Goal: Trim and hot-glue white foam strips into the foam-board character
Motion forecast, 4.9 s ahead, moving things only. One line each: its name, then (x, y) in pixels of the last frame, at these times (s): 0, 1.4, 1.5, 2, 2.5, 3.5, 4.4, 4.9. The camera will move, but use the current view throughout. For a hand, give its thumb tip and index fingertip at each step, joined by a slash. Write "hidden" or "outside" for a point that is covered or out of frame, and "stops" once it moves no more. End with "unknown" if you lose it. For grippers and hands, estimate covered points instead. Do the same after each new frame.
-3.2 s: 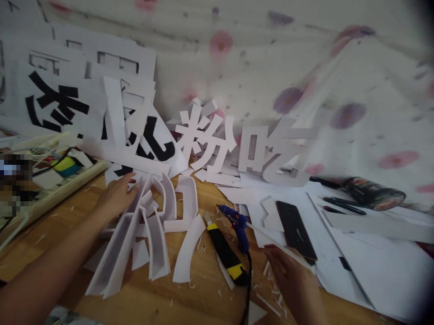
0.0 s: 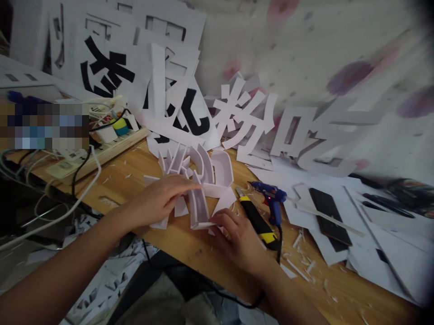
small rectangular white foam strip: (205, 225) (197, 225) (197, 225) (197, 221) (199, 221) (199, 221) (201, 201) (233, 219)
left hand: (179, 191)/(202, 188) (185, 222)/(198, 205) (185, 220)/(198, 203) (188, 220)/(198, 202) (189, 222)/(199, 203) (190, 220)/(202, 204) (196, 205)/(190, 179) (226, 218)/(230, 194)
right hand: (215, 228)/(209, 224) (209, 229)/(201, 219) (213, 226)/(203, 217) (212, 222)/(201, 215) (216, 225)/(201, 211) (214, 224)/(199, 210) (215, 229)/(212, 215) (238, 233)/(233, 216)

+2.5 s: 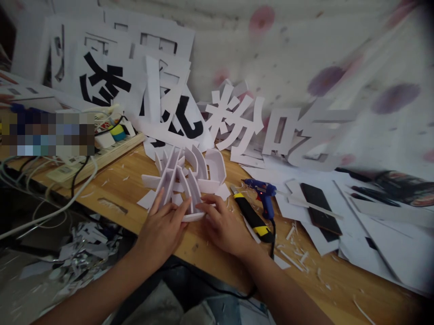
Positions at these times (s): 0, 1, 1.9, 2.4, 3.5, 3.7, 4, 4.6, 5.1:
small rectangular white foam strip: (193, 217) (193, 217) (194, 197) (225, 212) (234, 225) (230, 223) (202, 219) (199, 212) (216, 204)
left hand: (184, 218)/(193, 199) (185, 215)/(196, 200) (189, 200)/(184, 177) (218, 211)/(221, 189) (211, 213)/(221, 194) (202, 225)/(203, 204) (198, 229)/(193, 201) (194, 226)/(194, 201) (189, 220)/(186, 194)
right hand: (210, 220)/(195, 207) (209, 219)/(193, 206) (210, 225)/(207, 212) (230, 225)/(225, 210) (248, 229)/(241, 220) (245, 224)/(239, 220) (217, 218)/(210, 215) (209, 211)/(204, 209) (220, 211)/(224, 214)

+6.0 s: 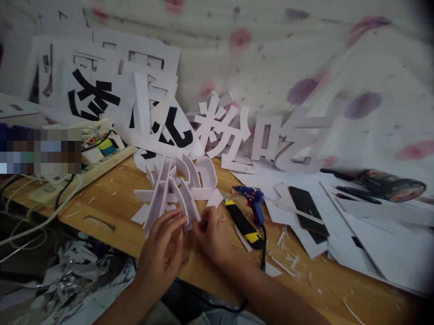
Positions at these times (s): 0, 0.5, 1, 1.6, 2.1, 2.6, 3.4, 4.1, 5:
white foam-board character with raised walls: (178, 190) (178, 190) (186, 192) (188, 193) (186, 192) stops
small rectangular white foam strip: (197, 215) (193, 218) (207, 214) (188, 232) (187, 223) (188, 224) (188, 226) (186, 231) hidden
left hand: (178, 233)/(187, 218) (165, 222)/(168, 205) (170, 229)/(168, 205) (175, 201)/(192, 192) (180, 215)/(194, 204) (179, 223)/(198, 200) (188, 213)/(190, 188) (189, 212)/(192, 189) (188, 210)/(187, 188)
right hand: (197, 221)/(200, 219) (194, 223)/(195, 223) (208, 219)/(210, 218) (193, 241)/(188, 238) (188, 233)/(189, 216) (186, 234)/(187, 213) (184, 234)/(188, 213) (192, 245)/(185, 217) (185, 236)/(185, 218)

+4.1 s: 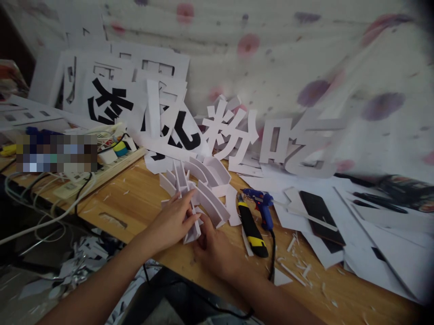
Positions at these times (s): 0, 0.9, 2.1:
right hand: (199, 246)/(193, 218) (192, 236)/(192, 219) (194, 233)/(192, 215)

